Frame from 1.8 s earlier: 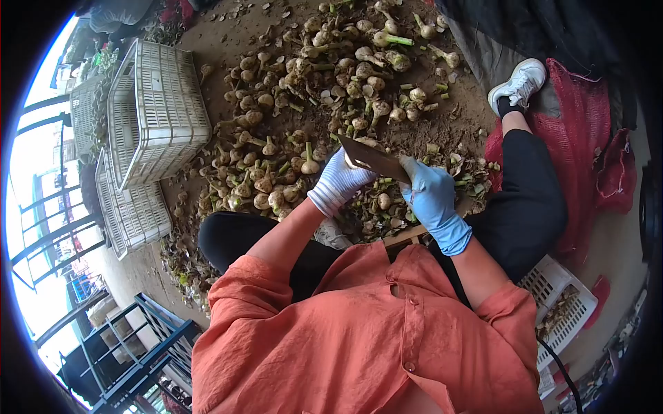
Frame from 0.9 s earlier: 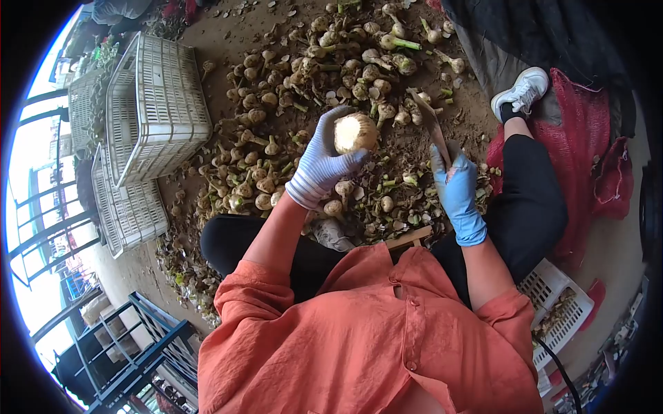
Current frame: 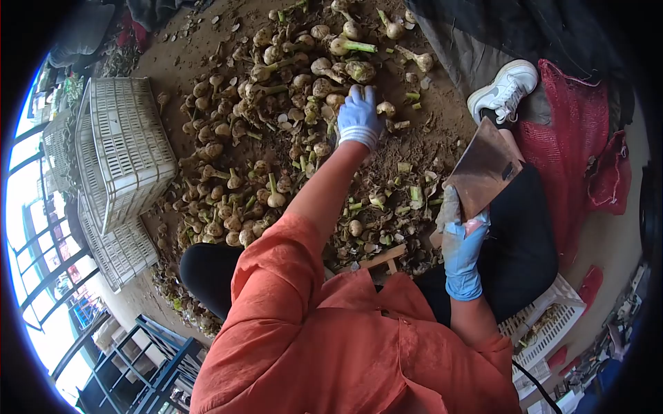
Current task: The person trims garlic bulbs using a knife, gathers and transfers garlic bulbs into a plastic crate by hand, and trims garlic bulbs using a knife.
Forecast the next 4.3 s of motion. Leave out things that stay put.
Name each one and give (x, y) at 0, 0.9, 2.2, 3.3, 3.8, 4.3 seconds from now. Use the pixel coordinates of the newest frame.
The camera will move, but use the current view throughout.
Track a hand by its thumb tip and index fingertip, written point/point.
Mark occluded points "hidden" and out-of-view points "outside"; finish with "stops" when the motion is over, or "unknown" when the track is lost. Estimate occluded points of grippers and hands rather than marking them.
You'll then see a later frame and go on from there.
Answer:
cleaver knife: (482, 171) (358, 209) (376, 172) (349, 225) (396, 173) (401, 163)
garlic bulb: hidden hidden (329, 156) (284, 216) hidden hidden
left hand: (383, 113)/(367, 88) (301, 169)/(307, 166) (343, 165)/(325, 149) (293, 214)/(291, 200) (299, 182)/(289, 175) (356, 147)/(348, 139)
right hand: (449, 194)/(452, 187) (376, 230)/(379, 220) (381, 197)/(390, 194) (350, 232)/(358, 224) (396, 201)/(401, 200) (404, 189)/(406, 190)

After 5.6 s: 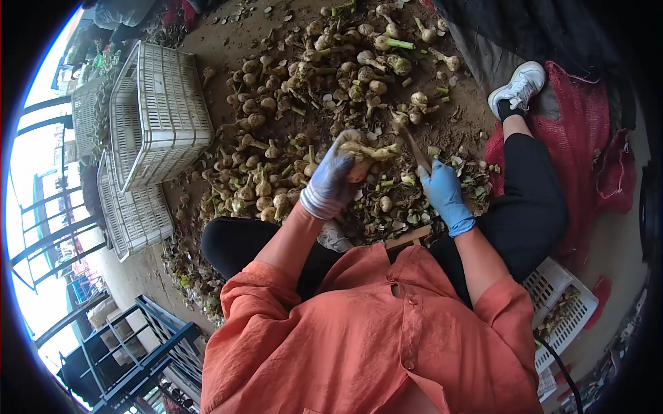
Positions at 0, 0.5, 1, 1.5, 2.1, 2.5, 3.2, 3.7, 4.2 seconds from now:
cleaver knife: (413, 146) (449, 123) (434, 125) (386, 172) (406, 135) (441, 132) (478, 117) (491, 120) (503, 123)
garlic bulb with green stalk: (399, 120) (401, 119) (395, 126) (378, 152) (357, 140) hidden hidden hidden hidden
left hand: (345, 153)/(361, 137) (398, 133)/(398, 116) (404, 126)/(401, 121) (393, 181)/(388, 158) (373, 152)/(362, 128) (308, 167)/(298, 145) (394, 149)/(382, 134) (576, 227)/(581, 204) (387, 207)/(387, 198)
right hand: (421, 166)/(427, 164) (444, 145)/(449, 146) (439, 145)/(441, 147) (413, 185)/(411, 161) (412, 154)/(416, 154) (441, 153)/(446, 154) (463, 139)/(464, 145) (503, 154)/(499, 161) (473, 142)/(473, 151)

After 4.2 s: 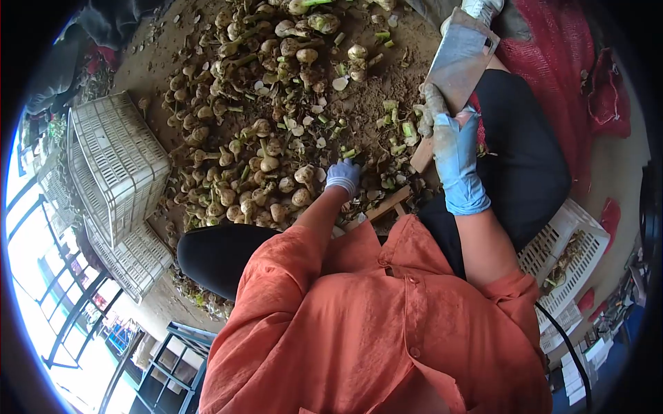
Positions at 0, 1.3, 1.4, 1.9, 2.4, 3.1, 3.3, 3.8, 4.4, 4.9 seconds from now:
cleaver knife: (459, 62) (319, 140) (304, 171) (364, 119) (350, 101) (344, 74) (344, 76) (375, 105) (302, 182) (369, 86)
round garlic bulb: hidden (292, 153) (288, 154) (258, 188) hidden hidden hidden hidden hidden hidden
garlic bulb with thick stalk: hidden hidden hidden hidden hidden (292, 91) (297, 108) (312, 167) (282, 161) (231, 194)
left hand: (355, 180)/(353, 170) (318, 167)/(294, 140) (321, 178)/(291, 136) (283, 207)/(260, 172) (205, 86)/(198, 89) (298, 90)/(284, 79) (300, 99)/(303, 94) (313, 184)/(315, 135) (312, 192)/(300, 154) (255, 211)/(224, 188)
right hand: (422, 96)/(426, 106) (344, 159)/(345, 147) (344, 174)/(330, 154) (370, 130)/(376, 127) (351, 125)/(359, 123) (340, 103)/(350, 103) (347, 103)/(358, 105) (385, 138)/(393, 134) (343, 188)/(324, 163) (387, 109)/(396, 109)

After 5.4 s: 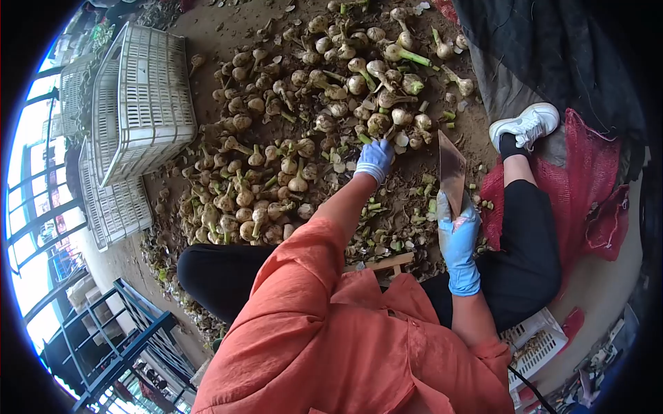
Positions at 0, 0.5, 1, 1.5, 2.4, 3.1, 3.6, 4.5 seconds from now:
cleaver knife: (452, 171) (377, 215) (423, 193) (402, 193) (408, 172) (425, 192) (401, 196) (418, 172)
garlic bulb with green stalk: (381, 148) (372, 204) (355, 233) (335, 241) hidden hidden hidden hidden
garlic bulb with stalk: (324, 122) (324, 122) (324, 122) (324, 122) (336, 121) (367, 216) (342, 206) hidden
left hand: (384, 165)/(388, 146) (386, 228)/(375, 185) (373, 245)/(362, 196) (332, 219)/(341, 188) (348, 134)/(328, 118) (384, 247)/(372, 197) (350, 216)/(344, 175) (337, 116)/(336, 97)
right hand: (443, 194)/(447, 196) (405, 233)/(409, 215) (423, 202)/(430, 200) (406, 217)/(411, 215) (411, 194)/(415, 195) (430, 203)/(435, 200) (406, 220)/(410, 216) (419, 195)/(424, 194)

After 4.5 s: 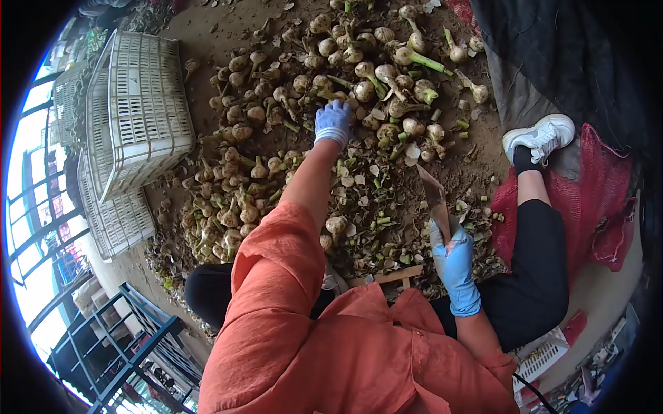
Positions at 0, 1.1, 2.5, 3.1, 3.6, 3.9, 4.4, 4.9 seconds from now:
cleaver knife: (434, 199) (437, 212) (451, 192) (448, 231) (442, 223) (429, 216) (426, 207) (451, 198)
garlic bulb: (340, 106) (358, 228) hidden hidden hidden hidden hidden hidden
large garlic bulb with stalk: hidden hidden (394, 117) (411, 272) (362, 232) (347, 265) hidden hidden
left hand: (344, 126)/(343, 105) (382, 259)/(362, 210) (400, 135)/(388, 101) (424, 303)/(415, 245) (371, 232)/(364, 201) (347, 274)/(352, 239) (344, 120)/(343, 100) (391, 164)/(383, 137)
right hand: (434, 225)/(438, 221) (438, 240)/(442, 239) (448, 220)/(449, 220) (443, 244)/(451, 238) (439, 248)/(441, 247) (439, 238)/(444, 235) (433, 231)/(435, 228) (445, 227)/(449, 219)

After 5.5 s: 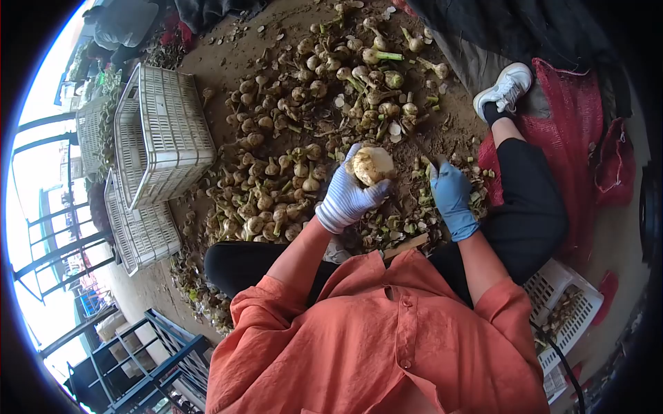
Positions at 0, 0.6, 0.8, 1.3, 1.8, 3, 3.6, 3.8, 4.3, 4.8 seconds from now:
cleaver knife: (425, 153) (407, 160) (415, 152) (389, 151) (385, 141) (405, 146) (395, 157) (387, 154) (388, 146) (366, 174)
garlic bulb with green stalk: (372, 166) (348, 178) hidden hidden hidden hidden hidden hidden hidden hidden
garlic bulb with long stalk: hidden hidden hidden (253, 138) (274, 113) (338, 170) hidden hidden hidden hidden
garlic bulb: hidden hidden hidden hidden hidden hidden (232, 144) (239, 138) (254, 127) (358, 149)
left hand: (396, 191)/(379, 153) (353, 176)/(343, 157) (279, 208)/(259, 186) (266, 134)/(245, 140) (286, 115)/(268, 111) (340, 167)/(336, 146) (257, 179)/(241, 168) (255, 142)/(249, 134) (265, 128)/(251, 126) (376, 186)/(365, 143)
right hand: (432, 167)/(437, 167) (416, 176)/(420, 175) (417, 170)/(423, 171) (389, 165)/(396, 166) (381, 157)/(386, 156) (410, 166)/(414, 167) (399, 171)/(407, 170) (390, 170)/(398, 171) (386, 161)/(394, 163) (396, 189)/(393, 164)

